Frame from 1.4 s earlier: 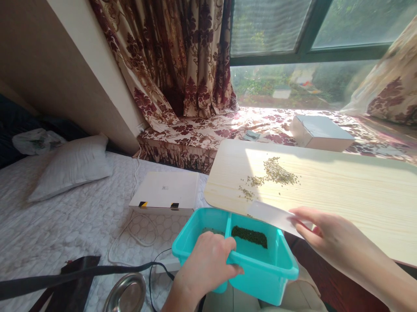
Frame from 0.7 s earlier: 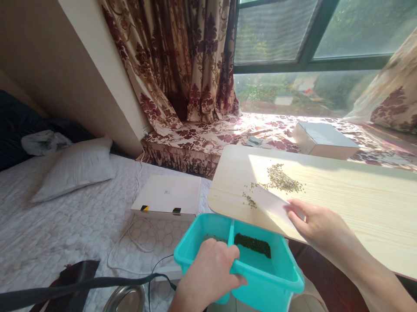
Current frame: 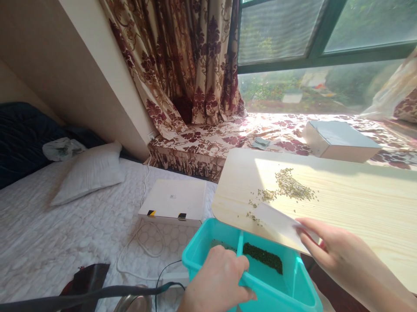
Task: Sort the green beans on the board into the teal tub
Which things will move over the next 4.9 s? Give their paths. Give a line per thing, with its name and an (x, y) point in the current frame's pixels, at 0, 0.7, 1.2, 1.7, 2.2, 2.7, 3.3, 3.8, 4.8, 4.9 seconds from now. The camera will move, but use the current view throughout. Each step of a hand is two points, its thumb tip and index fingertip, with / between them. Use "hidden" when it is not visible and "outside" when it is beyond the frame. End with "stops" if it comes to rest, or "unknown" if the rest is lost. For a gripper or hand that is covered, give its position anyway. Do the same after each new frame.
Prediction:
teal plastic divided tub: (250, 269) (246, 253) (244, 253) (246, 260) (232, 261) (236, 260) (242, 263) (244, 262) (242, 266) (242, 266)
flat white plastic scraper: (282, 226) (249, 192) (229, 187) (239, 200) (233, 205) (243, 194) (241, 195) (243, 192) (241, 200) (240, 201)
left hand: (256, 300)/(238, 283) (241, 285)/(236, 281) (245, 282)/(233, 267) (251, 284)/(236, 270) (236, 284)/(222, 271) (239, 284)/(225, 269) (246, 290)/(229, 273) (251, 293)/(236, 280) (250, 289)/(236, 277) (249, 288)/(235, 277)
right hand: (296, 229)/(289, 228) (263, 194)/(257, 198) (239, 190)/(235, 198) (250, 203)/(248, 210) (245, 206)/(243, 213) (256, 199)/(252, 204) (254, 199)/(250, 204) (253, 194)/(251, 200) (252, 202)/(251, 206) (252, 203)/(251, 206)

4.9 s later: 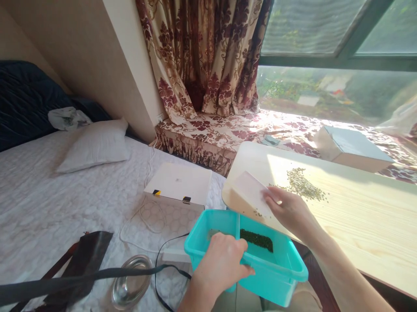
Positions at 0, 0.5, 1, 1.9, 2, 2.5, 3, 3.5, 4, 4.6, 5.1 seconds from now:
flat white plastic scraper: (253, 192) (252, 192) (252, 190) (246, 189) (246, 188) (243, 189) (239, 191) (245, 192) (244, 197) (254, 187) (265, 184)
left hand: (253, 271)/(240, 260) (254, 270)/(241, 259) (254, 271)/(241, 259) (251, 268)/(238, 256) (252, 268)/(238, 256) (251, 267)/(238, 256) (249, 266)/(237, 256) (250, 266)/(237, 257) (251, 267)/(239, 258) (252, 268)/(240, 257) (260, 276)/(245, 262)
right hand: (266, 195)/(263, 198) (267, 197)/(262, 199) (265, 195)/(261, 198) (260, 194)/(260, 200) (259, 192)/(260, 200) (255, 193)/(251, 198) (249, 193)/(244, 197) (258, 195)/(253, 198) (258, 199)/(252, 201) (268, 193)/(261, 194) (277, 191)/(272, 194)

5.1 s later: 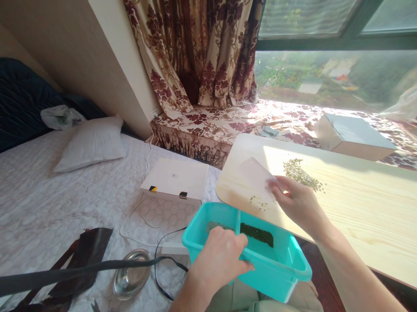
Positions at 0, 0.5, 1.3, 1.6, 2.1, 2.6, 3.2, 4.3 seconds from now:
teal plastic divided tub: (248, 247) (240, 241) (233, 237) (232, 235) (223, 231) (229, 235) (233, 238) (235, 238)
flat white plastic scraper: (258, 177) (241, 176) (237, 177) (234, 180) (221, 185) (230, 185) (242, 180) (238, 175)
left hand: (253, 267)/(238, 254) (244, 259)/(232, 249) (239, 255)/(226, 248) (236, 254)/(225, 246) (227, 247)/(218, 240) (233, 255)/(223, 246) (239, 258)/(227, 248) (239, 257)/(228, 247)
right hand: (270, 184)/(266, 186) (255, 179)/(252, 184) (250, 179)/(247, 183) (247, 180)/(246, 186) (234, 183)/(229, 188) (243, 183)/(240, 189) (255, 181)/(253, 185) (250, 177)/(247, 180)

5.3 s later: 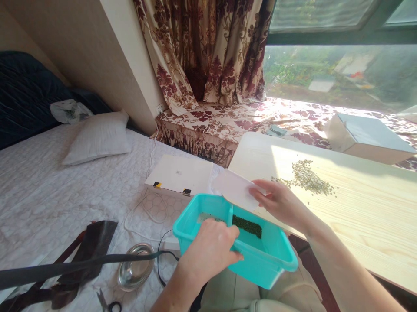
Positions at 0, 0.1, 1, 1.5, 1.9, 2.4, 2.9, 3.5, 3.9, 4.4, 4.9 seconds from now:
teal plastic divided tub: (237, 237) (238, 237) (251, 246) (251, 246) (251, 246) (251, 245) (251, 245) (250, 245) (250, 246) (267, 257) (269, 264)
flat white plastic scraper: (236, 188) (255, 181) (259, 190) (260, 189) (260, 189) (259, 192) (255, 192) (258, 195) (258, 195) (294, 202) (300, 221)
left hand: (241, 256)/(230, 246) (242, 257)/(231, 247) (253, 265)/(242, 254) (254, 265)/(242, 253) (252, 263)/(242, 253) (253, 265)/(243, 254) (255, 266)/(242, 254) (254, 265)/(242, 253) (253, 265)/(242, 253) (268, 279)/(256, 264) (270, 282)/(261, 269)
right hand: (252, 188)/(250, 194) (268, 185)/(265, 188) (276, 192)/(272, 196) (277, 192)/(274, 198) (276, 194)/(274, 199) (276, 197)/(272, 201) (272, 195)/(269, 200) (275, 197)/(269, 200) (276, 200)/(270, 202) (313, 210)/(308, 211) (326, 232)/(317, 238)

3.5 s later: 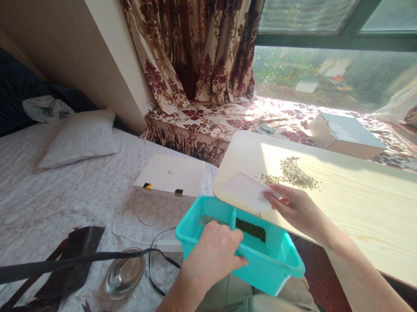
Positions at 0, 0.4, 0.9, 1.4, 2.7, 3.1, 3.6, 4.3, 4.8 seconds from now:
teal plastic divided tub: (241, 242) (241, 243) (257, 252) (259, 259) (263, 259) (257, 251) (250, 249) (241, 246) (232, 237)
flat white plastic scraper: (248, 192) (248, 192) (282, 197) (287, 215) (260, 216) (276, 223) (342, 242) (313, 188) (257, 175)
left hand: (245, 260)/(233, 250) (244, 260)/(233, 250) (258, 274)/(247, 260) (260, 276)/(251, 264) (267, 278)/(255, 259) (255, 269)/(250, 259) unknown
right hand: (264, 193)/(259, 196) (265, 196)/(260, 198) (299, 204)/(295, 205) (310, 224)/(303, 230) (283, 220)/(274, 226) (308, 234)/(291, 240) (361, 269)/(394, 287) (339, 203)/(320, 197) (274, 179)/(265, 178)

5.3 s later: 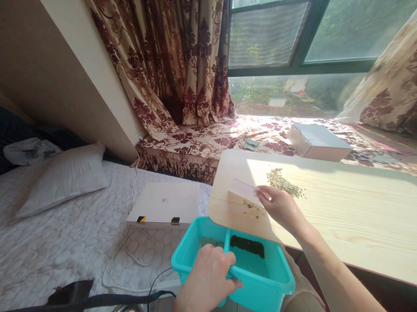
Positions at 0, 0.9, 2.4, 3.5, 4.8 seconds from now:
teal plastic divided tub: (234, 261) (233, 263) (242, 266) (246, 268) (249, 269)
flat white plastic scraper: (245, 191) (247, 191) (267, 208) (276, 208) (292, 239)
left hand: (240, 285)/(229, 274) (240, 283)/(229, 275) (250, 290)/(236, 274) (243, 287)/(230, 274) (252, 282)/(243, 278)
right hand: (259, 192)/(252, 192) (262, 193)/(255, 195) (283, 206)/(277, 208) (295, 214)/(284, 213) (320, 253)/(299, 249)

